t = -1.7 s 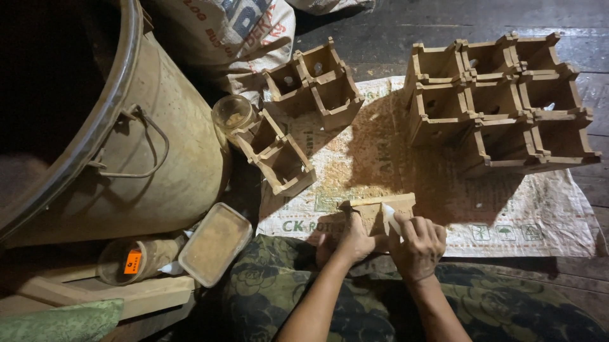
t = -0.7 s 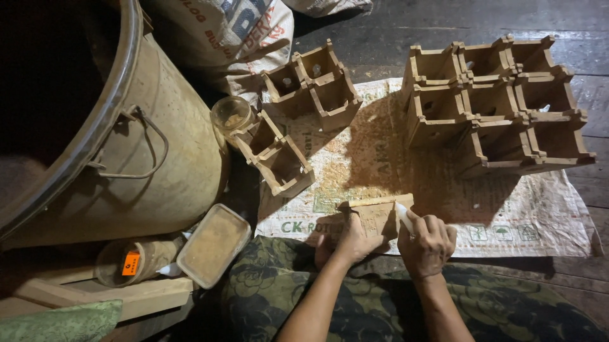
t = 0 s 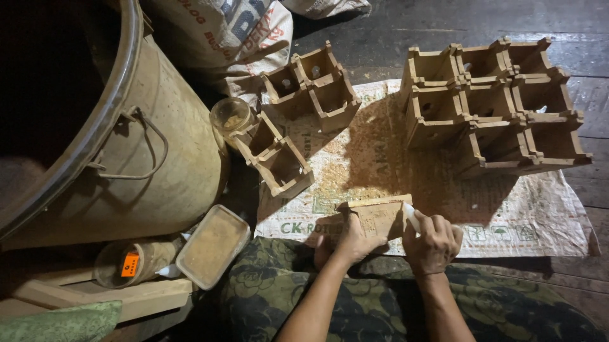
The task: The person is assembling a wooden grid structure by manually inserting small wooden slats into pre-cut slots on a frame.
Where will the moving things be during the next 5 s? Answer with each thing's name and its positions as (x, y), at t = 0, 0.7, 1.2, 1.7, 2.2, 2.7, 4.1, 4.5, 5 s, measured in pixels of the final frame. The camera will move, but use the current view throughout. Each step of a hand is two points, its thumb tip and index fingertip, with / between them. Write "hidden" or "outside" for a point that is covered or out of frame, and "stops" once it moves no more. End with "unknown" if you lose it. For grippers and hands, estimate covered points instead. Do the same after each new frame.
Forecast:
white glue bottle: (412, 218) (428, 215) (458, 214) (451, 200) (457, 201) (463, 202) stops
tapered wooden box: (377, 216) (380, 216) (368, 198) (350, 183) (351, 185) (368, 201) (373, 198) (362, 194) (353, 193)
tapered wooden box: (438, 114) (438, 114) (438, 114) (438, 114) (438, 114) (438, 114) (438, 114) (434, 110) (414, 120)
left hand: (388, 239)/(370, 221) (391, 240)/(368, 218) (370, 229)/(350, 211) (358, 210)/(350, 200) (361, 217)/(354, 213) (360, 214)/(332, 199) (364, 216)/(343, 196) (357, 208)/(336, 193) (351, 208)/(329, 194)
right hand: (417, 220)/(415, 215) (426, 220)/(432, 212) (447, 215)/(461, 213) (448, 212)/(454, 197) (452, 214)/(468, 208) (419, 216)/(418, 201) (411, 200)/(406, 199) (427, 139)/(421, 116) (385, 135)/(390, 140)

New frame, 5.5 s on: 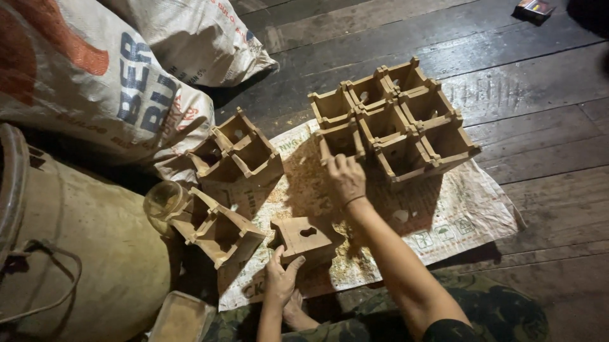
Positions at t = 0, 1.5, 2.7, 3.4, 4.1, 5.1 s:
tapered wooden box: (303, 239) (306, 240) (301, 236) (292, 234) (264, 196) (256, 197)
tapered wooden box: (446, 146) (478, 150) (478, 160) (437, 149) (398, 160) (339, 273)
left hand: (302, 255)/(282, 245) (304, 257)/(282, 246) (300, 257)/(283, 246) (304, 258)/(292, 247) (275, 205)/(282, 214) (335, 266)/(325, 243)
right hand: (335, 164)/(332, 159) (488, 167)/(502, 163) (486, 186)/(493, 173) (464, 193)/(451, 187) (411, 199)/(421, 200) (344, 240)/(340, 243)

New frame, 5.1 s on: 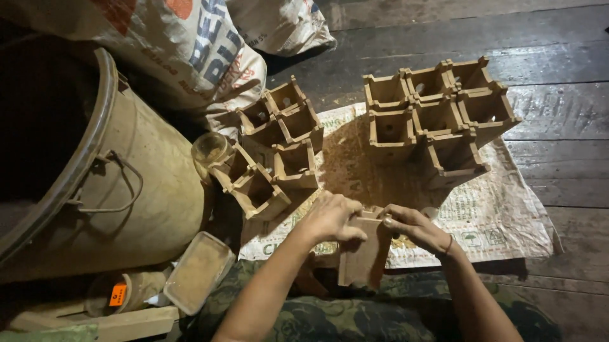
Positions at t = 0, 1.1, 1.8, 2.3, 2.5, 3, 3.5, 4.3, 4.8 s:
tapered wooden box: (364, 249) (341, 222) (332, 230) (335, 233) (339, 230) stops
left hand: (363, 241)/(357, 219) (313, 206)/(329, 212) (307, 225)/(312, 228) (315, 236)/(314, 235) (319, 234)/(318, 234) (325, 232)/(323, 234) stops
right hand: (378, 218)/(373, 221) (382, 207)/(378, 219) (368, 219)/(362, 203) (389, 228)/(373, 215) (387, 228)/(377, 222) (371, 224)/(372, 219) (368, 222)/(371, 213) (369, 220)/(369, 211) (361, 220)/(363, 206)

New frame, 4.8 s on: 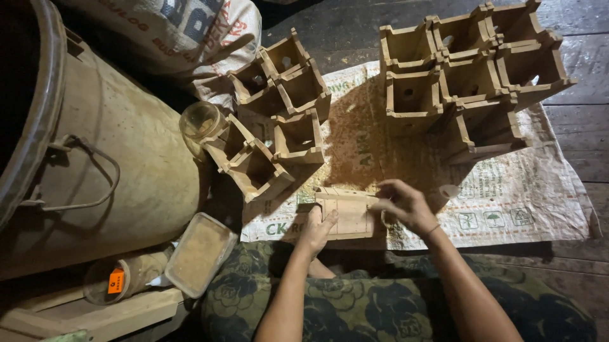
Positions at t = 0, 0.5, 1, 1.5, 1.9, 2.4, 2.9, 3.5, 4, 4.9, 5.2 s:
left hand: (332, 214)/(325, 217) (333, 214)/(326, 216) (342, 223)/(328, 220) (341, 225)/(329, 217) (343, 226)/(331, 216) (341, 226)/(331, 220) (344, 229)/(331, 220) (344, 227)/(334, 221) (341, 230)/(331, 225) (337, 239)/(333, 224) (341, 229)/(336, 222)
right hand: (371, 206)/(373, 189) (409, 202)/(404, 201) (377, 206)/(377, 203) (374, 206)/(374, 191) (367, 202)/(370, 187) (405, 193)/(404, 189) (396, 200)/(395, 199) (346, 225)/(350, 203) (355, 225)/(354, 211) (331, 229)/(328, 207) (380, 204)/(382, 202)

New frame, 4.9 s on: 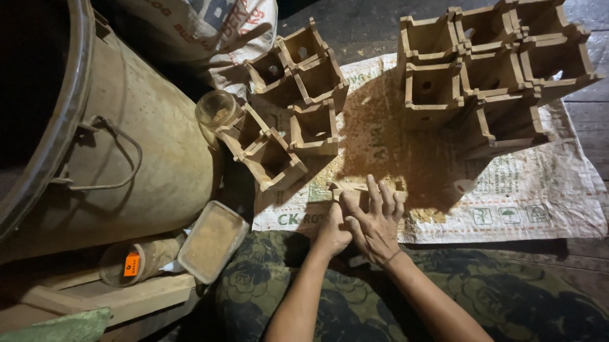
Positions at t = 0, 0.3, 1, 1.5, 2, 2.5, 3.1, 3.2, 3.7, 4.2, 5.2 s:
left hand: (350, 229)/(345, 215) (353, 220)/(348, 213) (355, 221)/(345, 216) (345, 231)/(342, 204) (345, 230)/(342, 219) (343, 230)/(342, 215) (347, 228)/(343, 210) (349, 222)/(344, 207) (355, 217)/(344, 220) stops
right hand: (345, 218)/(342, 197) (393, 196)/(396, 194) (392, 196)/(392, 190) (355, 195)/(353, 187) (348, 191)/(354, 185) (349, 186)/(349, 180) (372, 178)/(369, 171) (406, 180)/(404, 172) (425, 206)/(429, 201) (399, 199)/(404, 183) (390, 189)/(393, 174)

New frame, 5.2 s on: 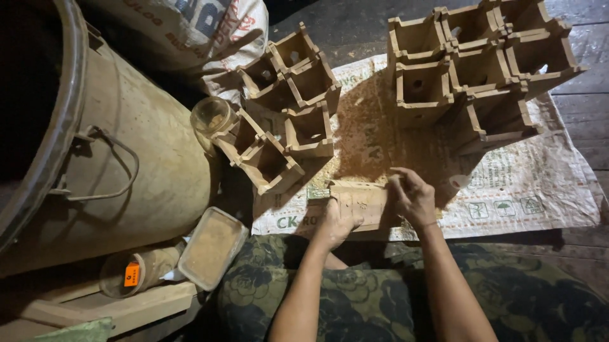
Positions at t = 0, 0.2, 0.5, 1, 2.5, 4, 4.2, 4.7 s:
right hand: (387, 185)/(388, 169) (378, 190)/(379, 173) (373, 188)/(374, 170) (360, 193)/(364, 167) (362, 175)/(357, 161) (416, 206)/(419, 202) (416, 206)/(418, 203) (393, 193)/(398, 188)

